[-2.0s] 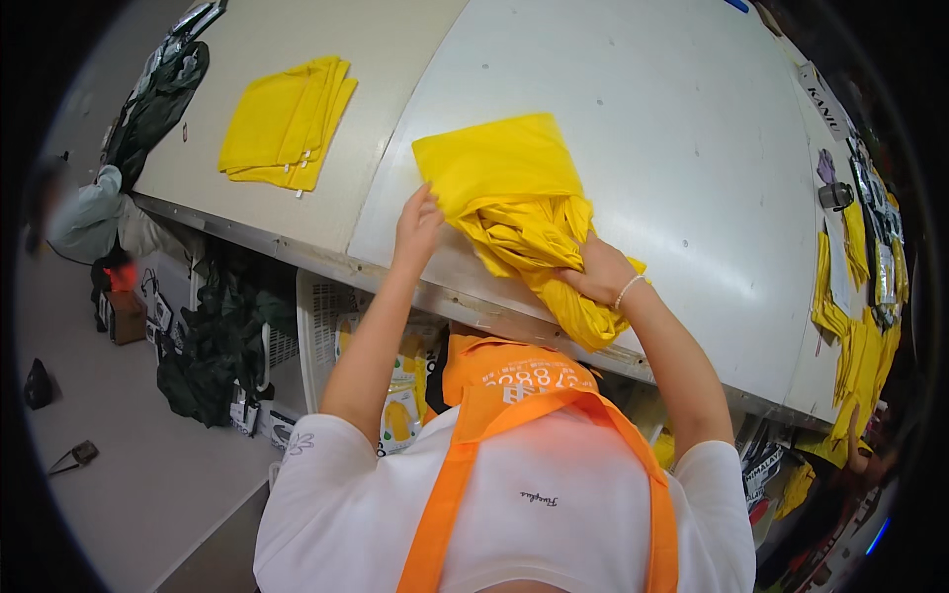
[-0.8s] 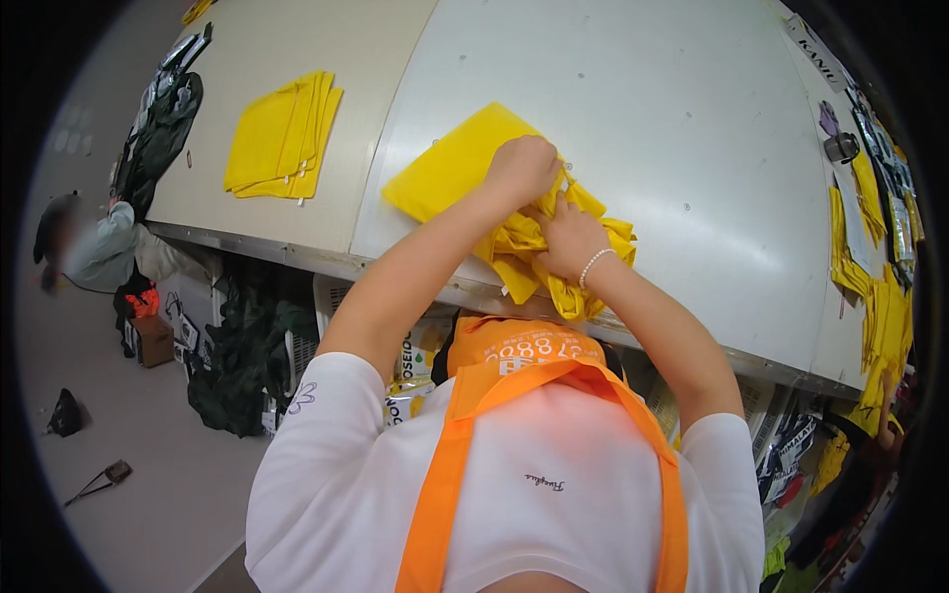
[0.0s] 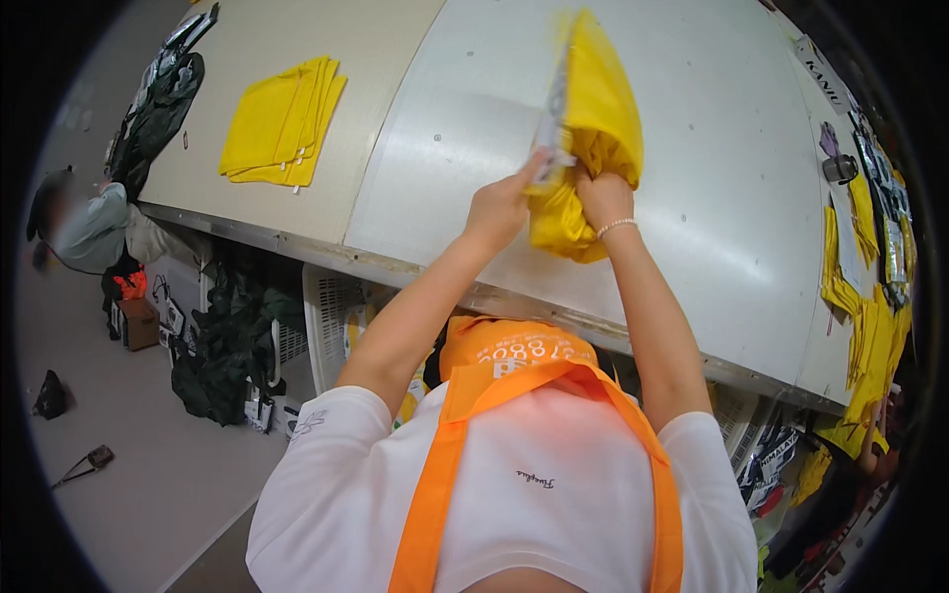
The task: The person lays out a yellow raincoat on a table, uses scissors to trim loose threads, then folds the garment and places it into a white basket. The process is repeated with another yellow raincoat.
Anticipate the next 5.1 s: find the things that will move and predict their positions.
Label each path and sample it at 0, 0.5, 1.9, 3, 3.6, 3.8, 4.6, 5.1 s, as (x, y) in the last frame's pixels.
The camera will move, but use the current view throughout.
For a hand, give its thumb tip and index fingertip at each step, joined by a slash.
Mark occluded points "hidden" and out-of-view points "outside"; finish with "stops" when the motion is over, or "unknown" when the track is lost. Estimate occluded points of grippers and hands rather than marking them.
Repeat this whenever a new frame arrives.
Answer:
yellow raincoat: (571, 208) (535, 203) (555, 230) (593, 179) (643, 196) (658, 208) (611, 233) (660, 229)
yellow pouch with printed front: (596, 101) (539, 132) (578, 153) (591, 132) (610, 145) (603, 155) (604, 168) (631, 174)
left hand: (518, 198)/(532, 153) (528, 238)/(530, 223) (563, 250)/(574, 247) (595, 233)/(641, 207) (618, 212)/(650, 178) (628, 214)/(651, 196) (638, 219)/(641, 214) (661, 233)/(675, 210)
right hand: (570, 164)/(586, 165) (572, 158)/(573, 147) (551, 176)/(552, 171) (600, 226)/(592, 216) (644, 240)/(654, 229) (615, 246)/(621, 244) (588, 278)/(582, 274) (637, 273)/(631, 270)

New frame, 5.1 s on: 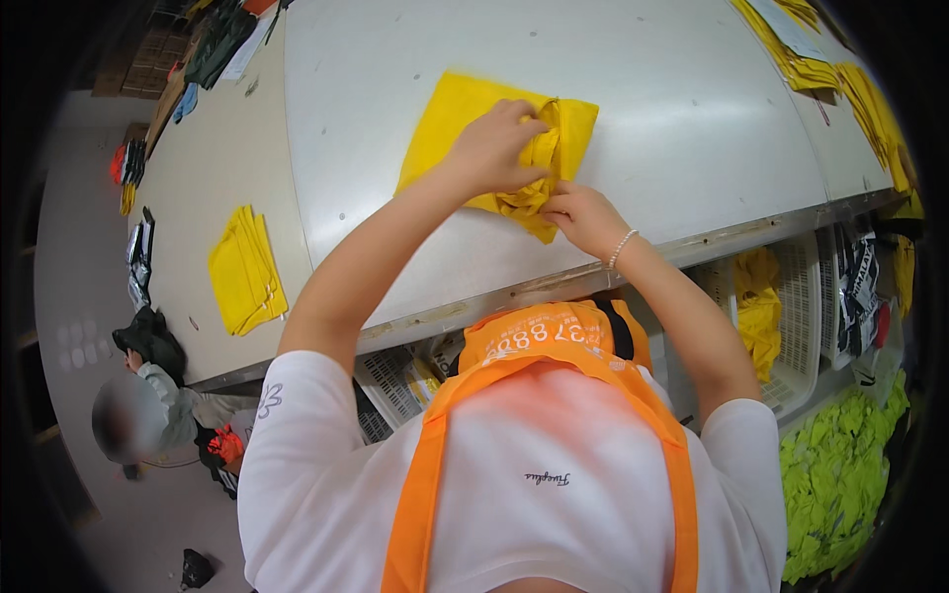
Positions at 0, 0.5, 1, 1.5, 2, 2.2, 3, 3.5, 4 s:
yellow pouch with printed front: (472, 136) (501, 153) (524, 172) (532, 159) (521, 171) (521, 179) (517, 206) (514, 189) (528, 201)
left hand: (540, 162)/(537, 131) (537, 228)/(540, 222) (569, 251)/(591, 217) (570, 194)/(586, 166) (576, 199)/(578, 145) (578, 208)/(573, 148) (548, 163)/(540, 129) (543, 137)/(530, 104) (523, 120)/(520, 106)
right hand: (550, 214)/(546, 214) (553, 234)/(549, 233) (581, 256)/(579, 259) (585, 235)/(584, 233) (600, 203)/(617, 168) (594, 176)/(597, 153) (553, 184)/(555, 180) (554, 154)/(554, 145) (538, 114)/(540, 118)

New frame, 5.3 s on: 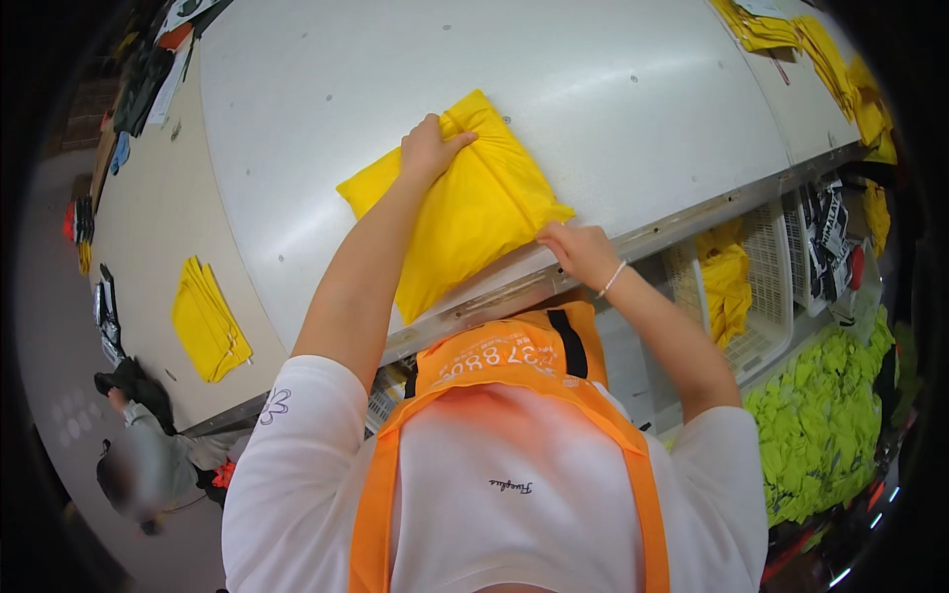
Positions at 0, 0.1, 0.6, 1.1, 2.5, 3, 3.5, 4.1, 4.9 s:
yellow pouch with printed front: (457, 205) (452, 201) (479, 190) (439, 420) hidden hidden hidden hidden hidden
yellow hooded raincoat: (727, 288) (727, 288) hidden hidden (733, 260) (754, 272) (860, 276) (850, 426) (827, 291)
left hand: (476, 138)/(440, 138) (473, 137)/(437, 134) (441, 264)/(390, 250) (462, 470)/(445, 490) (691, 182)/(693, 147) (725, 194)/(747, 164) (859, 343)/(857, 304) (849, 470)/(847, 466) (839, 318)/(847, 293)
right hand: (542, 243)/(547, 239) (537, 242)/(537, 233) (551, 185)/(556, 192) (441, 401)/(431, 373) (690, 225)/(699, 217) (768, 291)/(765, 290) (872, 314)/(875, 307) (867, 295)/(871, 277) unknown

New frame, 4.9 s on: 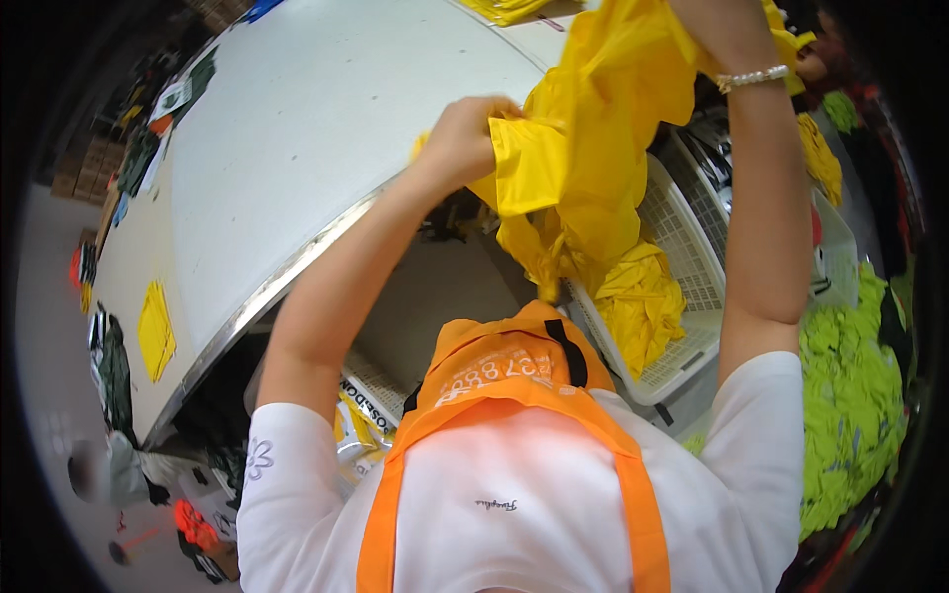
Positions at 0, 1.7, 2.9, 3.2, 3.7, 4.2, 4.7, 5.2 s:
yellow hooded raincoat: (601, 148) (119, 273) (322, 142) (313, 131) (307, 148) (294, 153) (284, 143) (297, 143)

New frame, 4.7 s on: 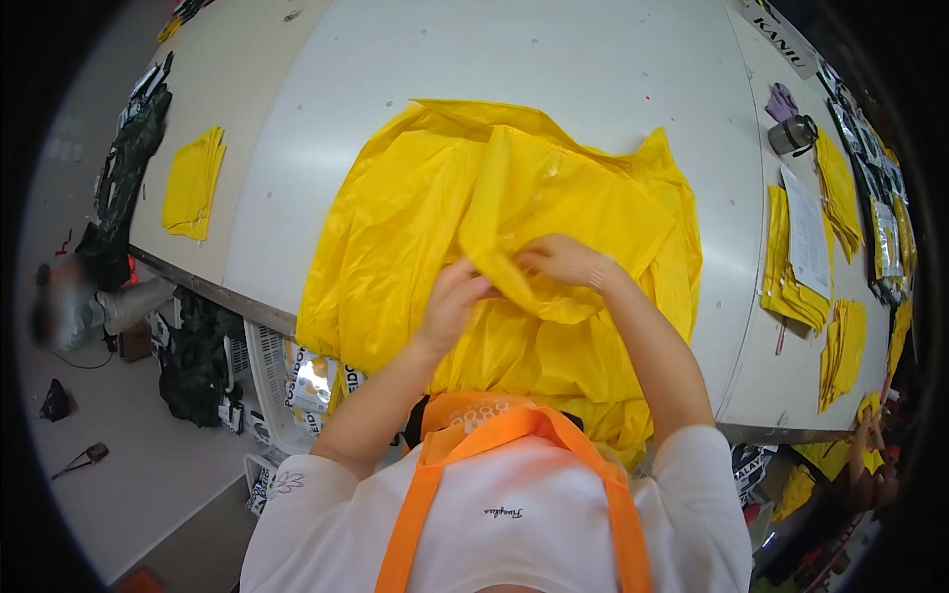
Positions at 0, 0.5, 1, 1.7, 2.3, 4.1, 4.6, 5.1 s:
small pink thread scissors: (780, 339) (780, 339) (780, 339) (780, 339) (780, 339) (780, 339) (775, 334) (624, 207)
left hand: (492, 279)/(500, 258) (434, 208)/(415, 182) (484, 205)/(472, 185) (451, 202)/(444, 180) (460, 197)/(452, 168) (553, 190)/(550, 164) (548, 185)/(539, 174) (561, 185)/(555, 178)
right hand: (535, 267)/(524, 257) (600, 277)/(602, 266) (654, 239)/(668, 250) (526, 315)/(529, 288) (518, 299)/(528, 269) (755, 282)/(764, 276) (770, 337)/(773, 340) (625, 219)/(626, 214)

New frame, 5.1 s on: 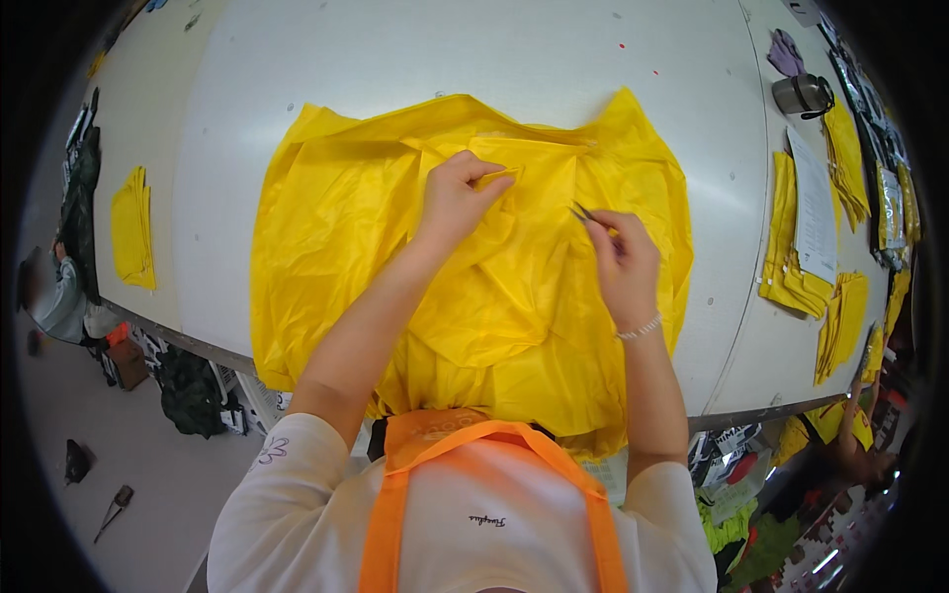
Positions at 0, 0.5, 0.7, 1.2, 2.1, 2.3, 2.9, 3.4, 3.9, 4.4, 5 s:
small pink thread scissors: (590, 221) (520, 184) (519, 180) (516, 176) (732, 303) stops
left hand: (508, 183)/(499, 174) (509, 183)/(505, 174) (509, 180)/(505, 171) (510, 183)/(507, 176) (493, 259)/(505, 221) (495, 249)/(507, 216) (476, 290)/(483, 268) (477, 270)/(481, 249) (478, 238)/(482, 219) (477, 185)/(478, 171) (437, 112)/(433, 105)
right hand: (593, 227)/(595, 218) (530, 190)/(543, 191) (530, 184)/(543, 188) (526, 179)/(540, 186) (665, 283)/(695, 254) (506, 344)/(490, 294) (498, 258)/(518, 235) (497, 236)/(504, 234) (501, 216)/(506, 207) (505, 188)/(503, 176) (502, 147)/(505, 135)

